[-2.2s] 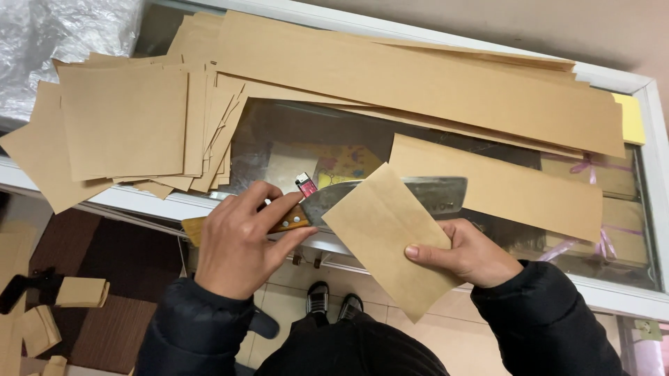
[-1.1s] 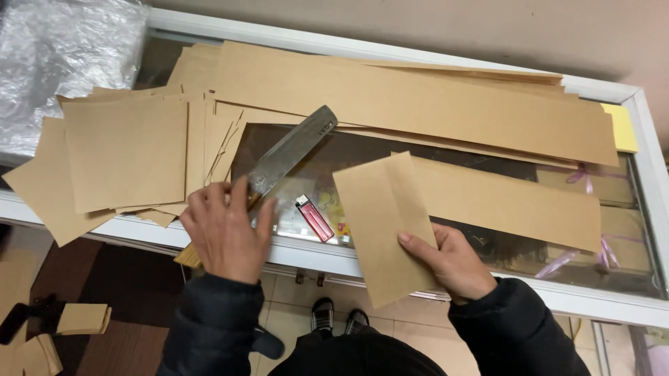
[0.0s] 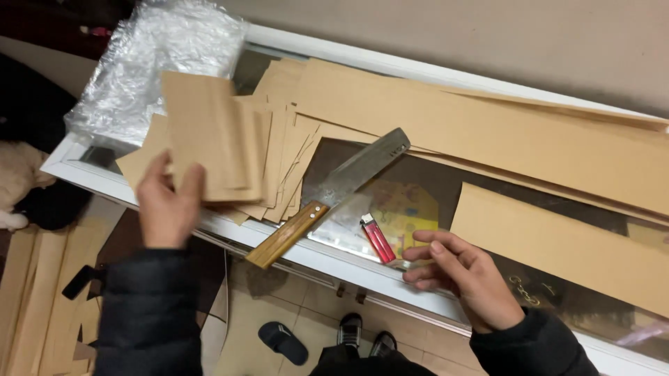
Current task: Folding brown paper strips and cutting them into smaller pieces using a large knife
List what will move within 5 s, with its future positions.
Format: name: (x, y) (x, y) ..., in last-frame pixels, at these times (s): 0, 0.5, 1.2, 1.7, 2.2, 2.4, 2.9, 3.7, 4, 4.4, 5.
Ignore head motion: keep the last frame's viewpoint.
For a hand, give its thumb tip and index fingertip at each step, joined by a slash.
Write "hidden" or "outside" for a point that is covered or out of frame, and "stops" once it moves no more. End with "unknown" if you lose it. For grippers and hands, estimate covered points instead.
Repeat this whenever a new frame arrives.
medium brown paper strip: (570, 245) (570, 245) (567, 254) (598, 263) (558, 260) (478, 214) (451, 212) (501, 254) (506, 250) stops
left hand: (196, 166)/(170, 152) (354, 232)/(357, 222) (465, 249)/(443, 220) (506, 249)/(477, 210) (512, 253)/(498, 215) (427, 196)/(403, 176) (372, 192)/(375, 205) (542, 302)/(544, 261) (542, 292)/(542, 247) (466, 258)/(472, 220) (466, 257)/(472, 221)
right hand: (433, 248)/(413, 239) (510, 227)/(506, 214) (521, 264)/(530, 217) (513, 294)/(520, 231) (558, 275)/(537, 266) (563, 274)/(571, 272) (569, 253)/(561, 252) (545, 251)/(544, 270) (539, 257)/(564, 274) (543, 259)/(561, 275) (544, 261)/(562, 276)

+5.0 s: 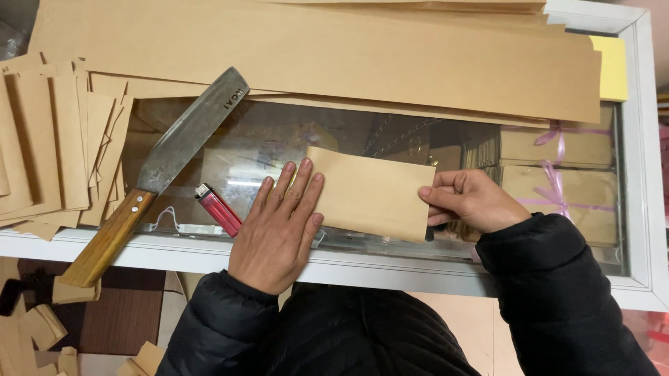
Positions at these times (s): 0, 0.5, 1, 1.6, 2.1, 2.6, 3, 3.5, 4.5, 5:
red lighter: (218, 210) (218, 210) (218, 210) (218, 210) (218, 210) (218, 210) (247, 187) (293, 179) (317, 145) (312, 209)
medium brown paper strip: (370, 195) (369, 195) (370, 196) (373, 193) (379, 190) (384, 188) stops
left hand: (319, 217)/(321, 174) (317, 217)/(321, 174) (318, 217)/(321, 175) (336, 219)/(324, 173) (358, 220)/(347, 172) (318, 209)/(304, 165) (255, 208)/(225, 168) (307, 189)/(304, 161) (320, 158)/(319, 137) (317, 217)/(322, 199)
right hand: (419, 192)/(435, 205) (420, 192)/(436, 203) (420, 192)/(436, 204) (423, 189)/(440, 199) (396, 170)/(397, 154) (351, 195)/(348, 167) (349, 201)/(347, 171) (345, 205)/(338, 177) (346, 207)/(338, 182) (345, 206)/(340, 184)

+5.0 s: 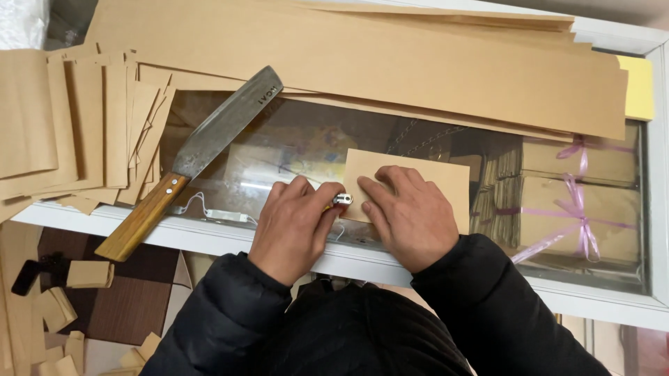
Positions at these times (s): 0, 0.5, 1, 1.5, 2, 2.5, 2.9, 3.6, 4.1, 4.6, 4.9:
large knife with wooden handle: (190, 162) (190, 162) (190, 162) (190, 162) (190, 162) (190, 162) (190, 162) (193, 161) (209, 194) (208, 203) (206, 206)
red lighter: (337, 204) (332, 190) (348, 131) (333, 224) (272, 202) (213, 248) stops
medium brown paper strip: (407, 191) (405, 191) (405, 192) (405, 192) (401, 188) (358, 201) (332, 209) (390, 196) (418, 173) (409, 172) (406, 173)
left hand: (339, 213)/(346, 196) (334, 203)/(341, 184) (348, 143)/(348, 126) (335, 231)/(342, 214) (280, 203)/(261, 159) (333, 225)/(325, 187) (313, 210)/(310, 212) (198, 189)/(169, 147) (206, 226)/(179, 179) (206, 232)/(181, 190) (203, 236)/(177, 193)
right hand: (366, 206)/(362, 184) (367, 208)/(361, 183) (369, 210)/(361, 183) (367, 216)/(366, 184) (396, 225)/(392, 186) (431, 198)/(423, 184) (346, 233)/(352, 229) (401, 204)/(392, 211) (433, 187)/(420, 191) (424, 186)/(414, 188) (422, 187)/(410, 188)

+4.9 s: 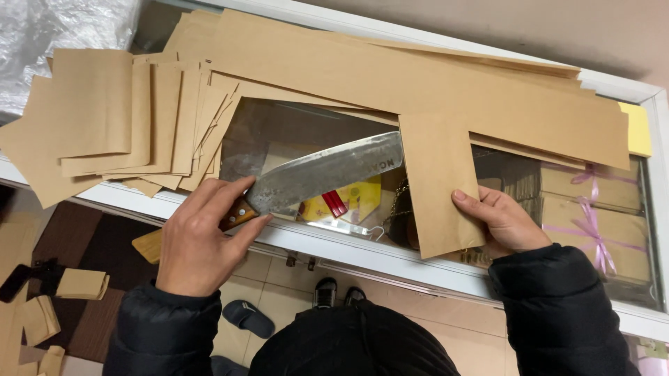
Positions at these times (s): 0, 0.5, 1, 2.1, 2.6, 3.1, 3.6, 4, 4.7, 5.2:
large knife with wooden handle: (274, 192) (295, 194) (325, 187) (302, 188) (312, 191) (300, 198) (316, 196) (314, 199) (250, 180) (251, 178)
medium brown paper strip: (441, 185) (411, 192) (388, 203) (409, 197) (400, 206) (410, 210) (399, 225) (404, 230) (408, 215) (395, 180)
left hand: (266, 219)/(251, 177) (291, 221)/(276, 181) (322, 211)/(312, 173) (295, 214)/(285, 179) (299, 217)/(293, 178) (288, 223)/(282, 190) (301, 221)/(298, 184) (301, 225)/(297, 188) (248, 209)/(231, 178) (383, 236)/(355, 188)
right hand: (457, 197)/(444, 199) (429, 208)/(419, 205) (397, 218)/(405, 223) (421, 212)/(427, 213) (414, 222)/(421, 223) (422, 225)/(430, 228) (411, 238)/(421, 240) (412, 240)/(424, 243) (418, 233)/(424, 231) (408, 203)/(402, 193)

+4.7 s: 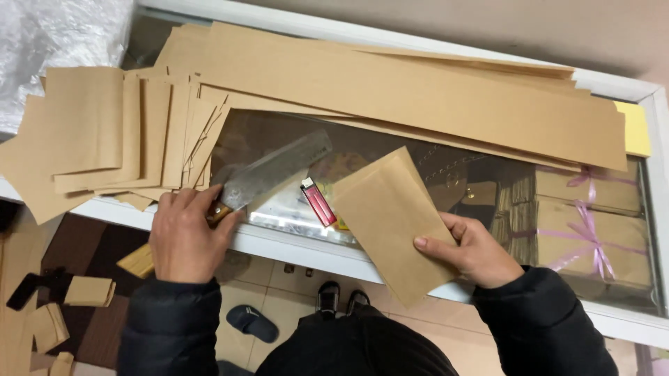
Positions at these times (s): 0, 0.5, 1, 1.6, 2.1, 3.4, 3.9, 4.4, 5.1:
large knife with wooden handle: (238, 192) (235, 192) (235, 192) (235, 192) (222, 185) (209, 192) stops
medium brown paper strip: (396, 225) (381, 189) (220, 138) (79, 112) (79, 112) hidden hidden hidden hidden
long brown paper strip: (415, 96) (415, 96) (415, 96) (415, 96) (412, 88) (316, 170) (301, 157) (303, 159) (441, 197)
left hand: (238, 221)/(220, 190) (370, 247)/(342, 198) (207, 182)/(191, 170) (159, 179)/(135, 154) (214, 213)/(198, 186) (209, 167)/(227, 184) (213, 167)/(226, 172) (190, 156)/(206, 158) (463, 233)/(506, 203)
right hand: (407, 242)/(414, 240) (396, 211)/(391, 201) (391, 196)/(378, 195) (395, 134)/(394, 126) (376, 119)/(377, 105) (547, 182)/(574, 159) (534, 205)/(601, 192) (557, 203)/(606, 207) (539, 234)/(523, 226)

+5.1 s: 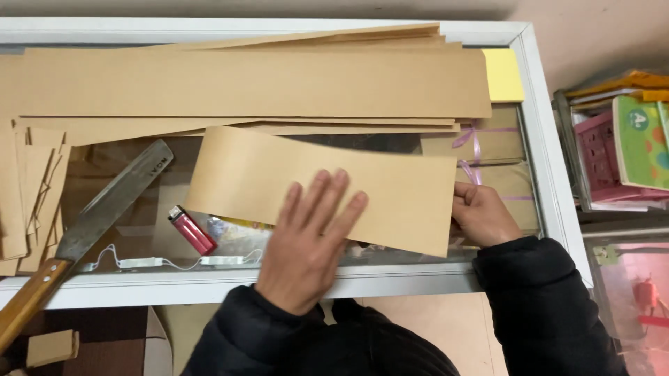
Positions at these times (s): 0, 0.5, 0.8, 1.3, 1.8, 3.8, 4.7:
long brown paper strip: (322, 191) (326, 201) (326, 199) (328, 201) (326, 201) (351, 207) (381, 210)
left hand: (339, 230)/(362, 194) (383, 247)/(376, 205) (385, 244)/(378, 203) (390, 243)/(381, 202) (392, 240)/(386, 202) (297, 256)/(271, 216) (285, 256)/(282, 211)
right hand: (436, 200)/(423, 194) (435, 192)/(435, 203) (433, 197)/(441, 213) (435, 199)/(442, 215) (435, 197)/(445, 220) (478, 191)/(484, 206) (484, 189)/(500, 212)

